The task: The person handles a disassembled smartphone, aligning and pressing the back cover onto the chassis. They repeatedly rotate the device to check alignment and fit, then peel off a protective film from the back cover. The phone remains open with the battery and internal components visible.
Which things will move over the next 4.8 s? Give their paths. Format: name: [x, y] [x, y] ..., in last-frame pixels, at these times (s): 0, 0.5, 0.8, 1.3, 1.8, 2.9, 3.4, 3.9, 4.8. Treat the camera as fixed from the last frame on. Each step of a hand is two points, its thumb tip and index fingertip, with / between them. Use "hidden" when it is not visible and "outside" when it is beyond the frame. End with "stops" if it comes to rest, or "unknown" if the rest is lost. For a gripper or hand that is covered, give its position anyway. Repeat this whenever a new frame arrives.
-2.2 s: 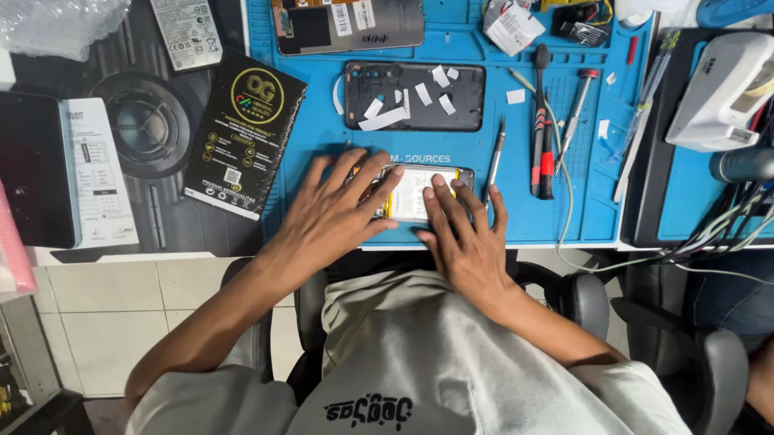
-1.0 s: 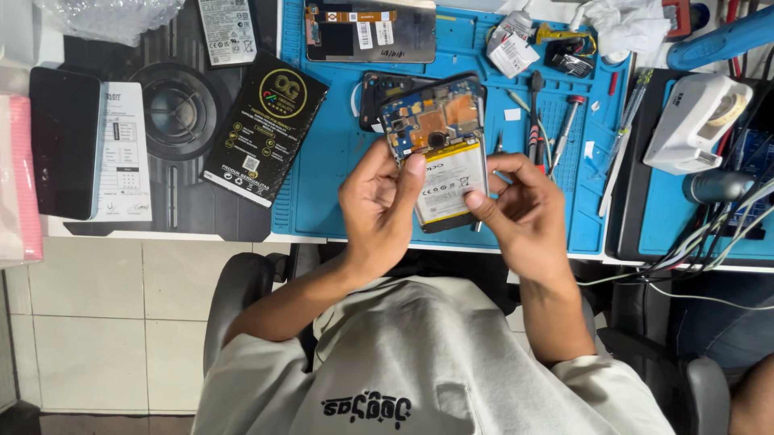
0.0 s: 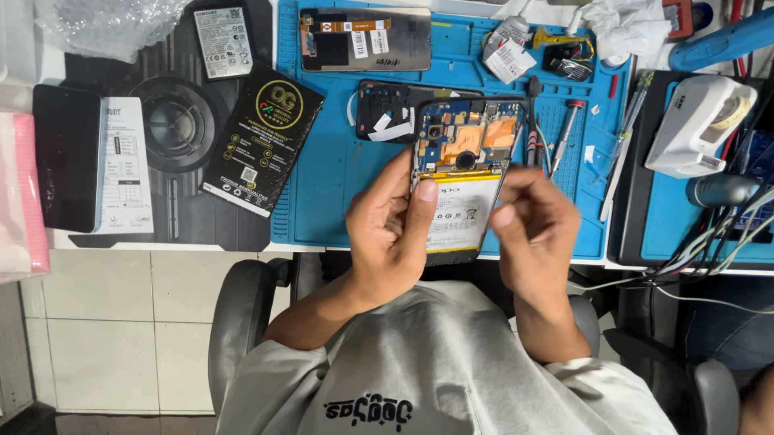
opened smartphone with exposed battery and circuit board: [461, 179] [467, 186] [475, 187] [480, 193] [486, 201] [458, 171] [457, 161] [466, 146] [469, 149]
left hand: [429, 186]/[435, 140] [432, 200]/[436, 151] [437, 203]/[440, 154] [442, 208]/[438, 160] [453, 218]/[452, 169] [412, 184]/[419, 132] [423, 181]/[404, 118] [441, 199]/[427, 195] [443, 215]/[425, 196]
right hand: [493, 200]/[496, 186] [512, 180]/[524, 163] [515, 185]/[532, 173] [522, 196]/[539, 176] [520, 208]/[539, 185] [488, 205]/[513, 157] [488, 202]/[509, 150] [482, 206]/[498, 169] [471, 212]/[481, 191]

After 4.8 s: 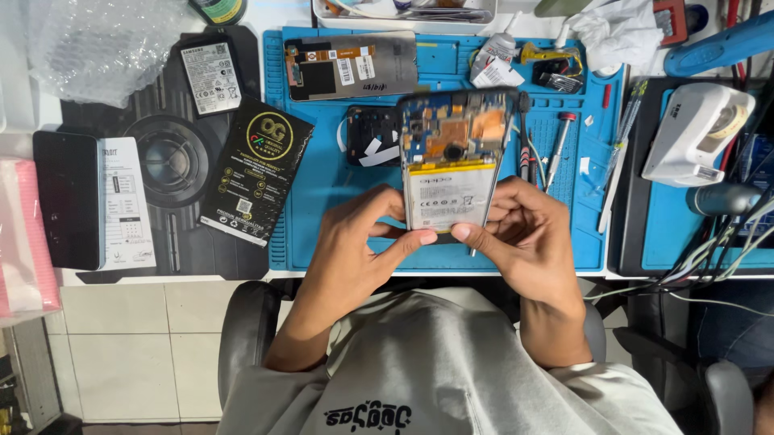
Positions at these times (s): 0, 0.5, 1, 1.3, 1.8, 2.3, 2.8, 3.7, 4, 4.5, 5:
opened smartphone with exposed battery and circuit board: [453, 167] [455, 184] [461, 207] [460, 213] [467, 220] [468, 220] [472, 234] [454, 250] [454, 269] [452, 276] [450, 282]
left hand: [430, 234]/[412, 215] [432, 233]/[419, 198] [429, 222]/[417, 212] [429, 226]/[417, 215] [433, 233]/[418, 225] [436, 235]/[424, 224] [439, 247]/[427, 236] [468, 258]/[434, 221] [457, 265]/[439, 235] [447, 266]/[436, 246] [454, 276]/[436, 253]
right hand: [461, 227]/[469, 206] [476, 199]/[491, 174] [500, 206]/[499, 195] [499, 218]/[502, 193] [497, 220]/[504, 205] [500, 231]/[503, 204] [496, 237]/[498, 214] [478, 244]/[471, 221] [481, 252]/[470, 227] [477, 258]/[470, 229] [469, 291]/[463, 247]

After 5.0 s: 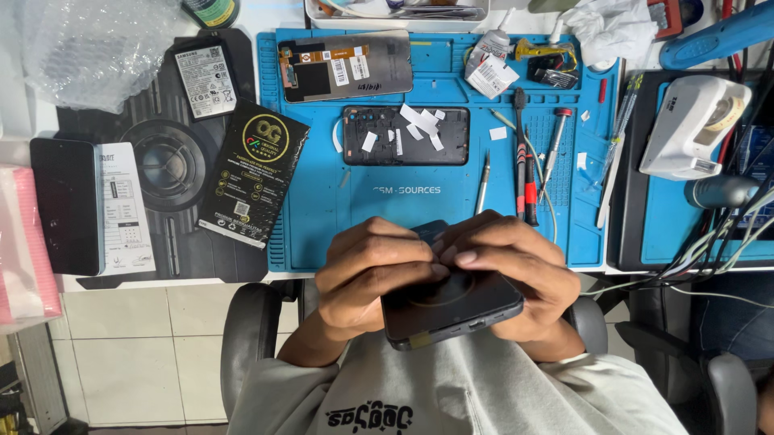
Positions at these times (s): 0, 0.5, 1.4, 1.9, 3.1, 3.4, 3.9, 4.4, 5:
opened smartphone with exposed battery and circuit board: [447, 288] [450, 295] [435, 289] [431, 286] [434, 287] [434, 287] [436, 295] [434, 297] [441, 296]
left hand: [451, 281]/[433, 259] [451, 288]/[436, 268] [459, 287]/[428, 263] [455, 294]/[424, 265] [463, 320]/[427, 272] [466, 314]/[432, 272] [452, 291]/[425, 277] [449, 284]/[425, 279] [457, 288]/[431, 279]
right hand: [467, 297]/[461, 252] [460, 318]/[464, 267] [460, 298]/[459, 254] [463, 273]/[460, 244] [459, 282]/[467, 246] [456, 280]/[467, 243] [453, 306]/[463, 265] [450, 306]/[460, 266] [448, 298]/[463, 264]

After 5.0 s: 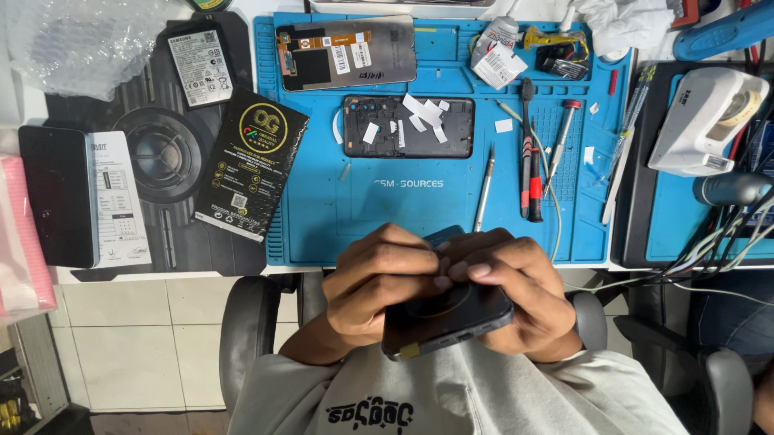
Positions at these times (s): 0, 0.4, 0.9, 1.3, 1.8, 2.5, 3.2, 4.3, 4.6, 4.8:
opened smartphone with exposed battery and circuit board: [445, 296] [447, 298] [448, 301] [448, 302] [446, 301] [454, 296] [406, 235] [404, 245] [401, 240] [402, 232]
left hand: [462, 288]/[435, 278] [462, 289]/[436, 280] [461, 301]/[439, 285] [463, 297]/[436, 289] [460, 302]/[435, 286] [467, 287]/[441, 271] [439, 241]/[416, 208] [442, 265]/[422, 235] [439, 261]/[424, 237] [440, 253]/[423, 226]
right hand: [452, 297]/[468, 263] [443, 314]/[470, 271] [443, 329]/[478, 270] [442, 336]/[486, 269] [450, 321]/[471, 275] [465, 287]/[482, 259] [461, 256]/[495, 191] [451, 274]/[472, 238] [446, 274]/[467, 236] [446, 266]/[466, 230]

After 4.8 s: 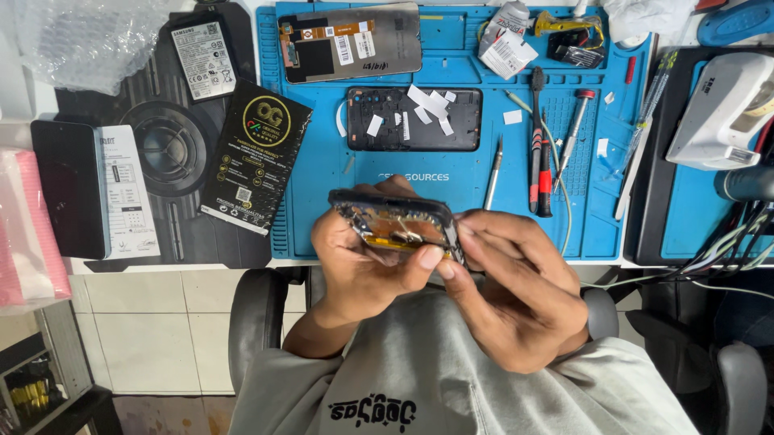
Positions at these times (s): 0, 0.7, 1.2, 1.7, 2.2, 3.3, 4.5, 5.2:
opened smartphone with exposed battery and circuit board: [399, 230] [403, 234] [407, 245] [407, 234] [403, 235] [449, 248] stops
left hand: [438, 251]/[421, 224] [439, 247]/[426, 223] [452, 255]/[430, 231] [437, 249]/[421, 226] [431, 251]/[412, 221] [475, 247]/[454, 220] [463, 255]/[457, 224] [465, 257]/[456, 230]
right hand: [446, 264]/[465, 228] [456, 249]/[469, 216] [460, 257]/[479, 231] [446, 262]/[471, 228] [438, 262]/[466, 232] [487, 238]/[505, 232] [470, 252]/[494, 256] [474, 264]/[485, 256]

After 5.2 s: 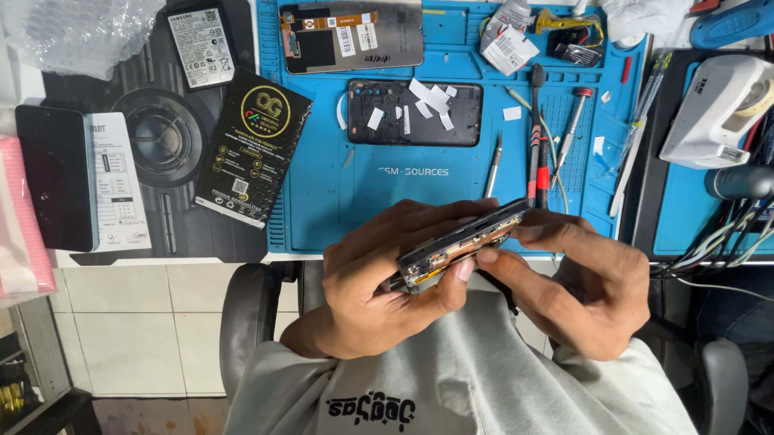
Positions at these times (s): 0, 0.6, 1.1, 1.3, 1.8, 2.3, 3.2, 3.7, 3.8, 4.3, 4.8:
opened smartphone with exposed battery and circuit board: [457, 247] [448, 243] [445, 234] [448, 239] [457, 244] [468, 246] [463, 250] [464, 256] [466, 258] [463, 260] [470, 292]
left hand: [476, 251]/[469, 223] [464, 260]/[448, 213] [461, 259]/[449, 221] [459, 255]/[444, 215] [469, 257]/[463, 219] [479, 260]/[472, 218] [479, 257]/[472, 224] [486, 263]/[477, 232] [486, 266]/[480, 234] [490, 274]/[476, 240] [497, 295]/[484, 263]
right hand: [479, 259]/[493, 251] [491, 289]/[484, 253] [483, 286]/[481, 252] [483, 278]/[506, 248] [490, 258]/[529, 242] [497, 260]/[540, 221] [495, 259]/[551, 225] [492, 272]/[539, 228] [495, 268]/[541, 227] [500, 266]/[533, 223] [501, 300]/[529, 251]

